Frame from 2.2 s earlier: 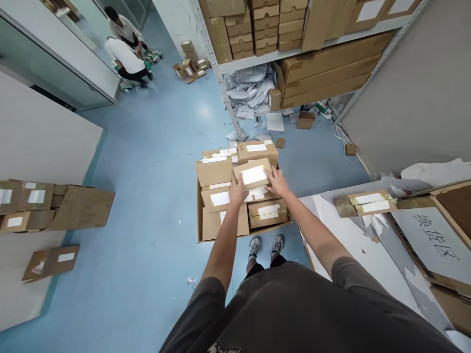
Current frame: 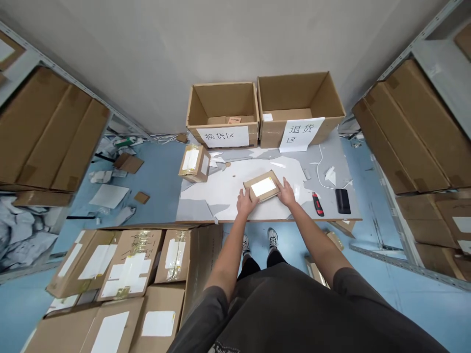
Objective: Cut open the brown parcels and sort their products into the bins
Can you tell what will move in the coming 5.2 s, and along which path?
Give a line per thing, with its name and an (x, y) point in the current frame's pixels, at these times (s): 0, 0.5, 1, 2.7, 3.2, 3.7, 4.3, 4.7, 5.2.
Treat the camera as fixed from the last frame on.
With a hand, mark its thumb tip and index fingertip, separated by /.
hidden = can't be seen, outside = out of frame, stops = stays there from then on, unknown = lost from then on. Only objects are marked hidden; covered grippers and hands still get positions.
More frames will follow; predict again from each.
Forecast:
small brown parcel with white labels: (263, 187) (263, 189) (255, 188) (260, 184) (257, 187) (256, 188) (256, 188) (258, 186) (251, 189)
left hand: (257, 199)/(248, 187) (251, 194)/(248, 184) (252, 206)/(248, 195) (254, 201)/(251, 189) (246, 196)/(243, 190) (257, 207)/(253, 193) (258, 207)/(251, 191) (252, 204)/(247, 190) (242, 201)/(237, 191)
right hand: (278, 195)/(276, 182) (256, 204)/(269, 190) (262, 205)/(263, 187) (261, 204)/(262, 191) (258, 209)/(256, 196) (265, 207)/(264, 193) (263, 208)/(263, 194) (259, 211)/(254, 198) (262, 206)/(263, 192)

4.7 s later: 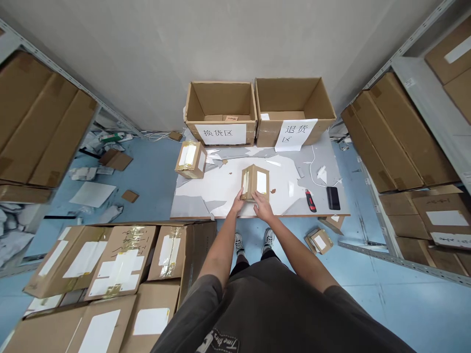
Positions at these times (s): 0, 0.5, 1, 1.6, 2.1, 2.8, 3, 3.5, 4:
left hand: (248, 200)/(244, 186) (238, 197)/(234, 187) (247, 203)/(241, 188) (254, 202)/(245, 187) (244, 201)/(238, 188) (252, 202)/(247, 188) (253, 200)/(247, 185) (246, 200)/(239, 186) (250, 200)/(242, 185)
right hand: (256, 206)/(250, 193) (258, 202)/(259, 188) (257, 204)/(256, 190) (257, 203)/(253, 191) (257, 199)/(256, 188) (260, 201)/(258, 190) (258, 201)/(256, 190) (252, 207)/(246, 196) (257, 202)/(258, 189)

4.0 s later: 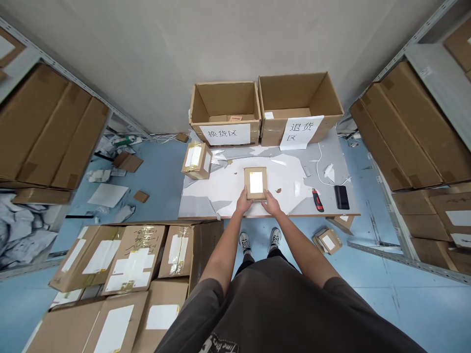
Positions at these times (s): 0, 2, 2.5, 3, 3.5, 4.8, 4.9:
left hand: (255, 200)/(246, 185) (251, 185)/(250, 184) (252, 183)/(251, 179) (256, 196)/(248, 181) (259, 200)/(249, 183) (256, 189)/(244, 175) (256, 190)/(245, 176)
right hand: (262, 202)/(263, 189) (265, 185)/(266, 182) (266, 184)/(268, 178) unknown

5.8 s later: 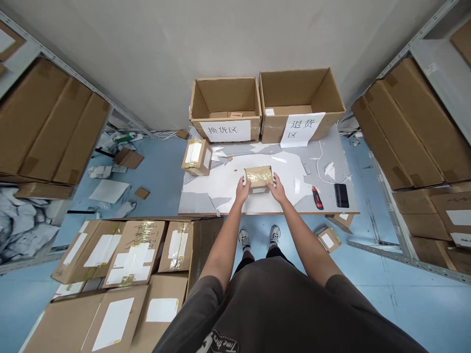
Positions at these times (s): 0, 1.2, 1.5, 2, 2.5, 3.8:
left hand: (249, 178)/(244, 176) (253, 192)/(248, 185) (255, 195)/(246, 184) (256, 185)/(252, 181) unknown
right hand: (266, 182)/(271, 173) (268, 189)/(271, 188) (267, 194)/(271, 183) (264, 179)/(267, 175) (278, 173)/(273, 180) (269, 181)/(271, 180)

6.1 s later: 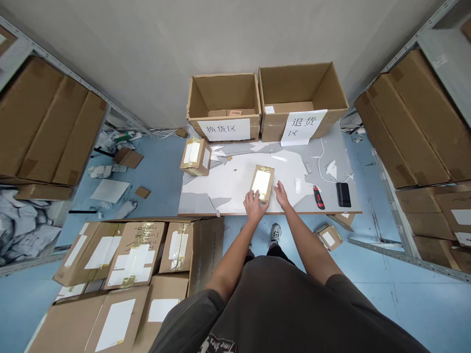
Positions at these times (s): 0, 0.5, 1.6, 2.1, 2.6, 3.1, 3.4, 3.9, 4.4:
red and black utility knife: (319, 197) (319, 197) (319, 197) (319, 197) (319, 197) (317, 193) (318, 193) (318, 191) (312, 181)
left hand: (269, 202)/(260, 189) (259, 200)/(255, 183) (266, 199)/(261, 184) (253, 197)/(254, 184) stops
right hand: (274, 185)/(276, 179) (268, 182)/(270, 173) (269, 196)/(269, 181) (266, 197)/(264, 185) (273, 199)/(271, 184) (310, 198)/(311, 191) (317, 201)/(320, 194) (316, 200)/(318, 191) (306, 186)/(306, 179)

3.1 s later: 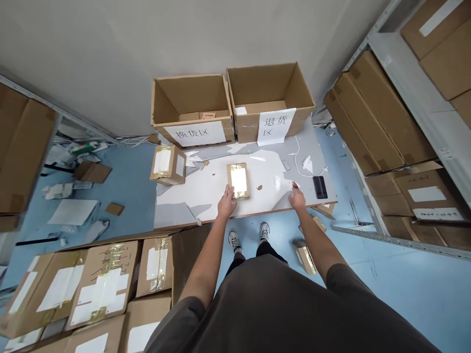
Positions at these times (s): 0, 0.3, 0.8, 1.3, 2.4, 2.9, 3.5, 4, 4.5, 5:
red and black utility knife: (296, 189) (297, 190) (297, 187) (288, 180) (264, 186) stops
right hand: (290, 195)/(291, 188) (297, 198)/(300, 190) (296, 196)/(298, 187) (284, 185)/(284, 177) (266, 190)/(265, 184) (265, 189)/(263, 186) (263, 189)/(262, 187) (263, 190)/(261, 188) (264, 187)/(266, 188) (263, 182)/(265, 183)

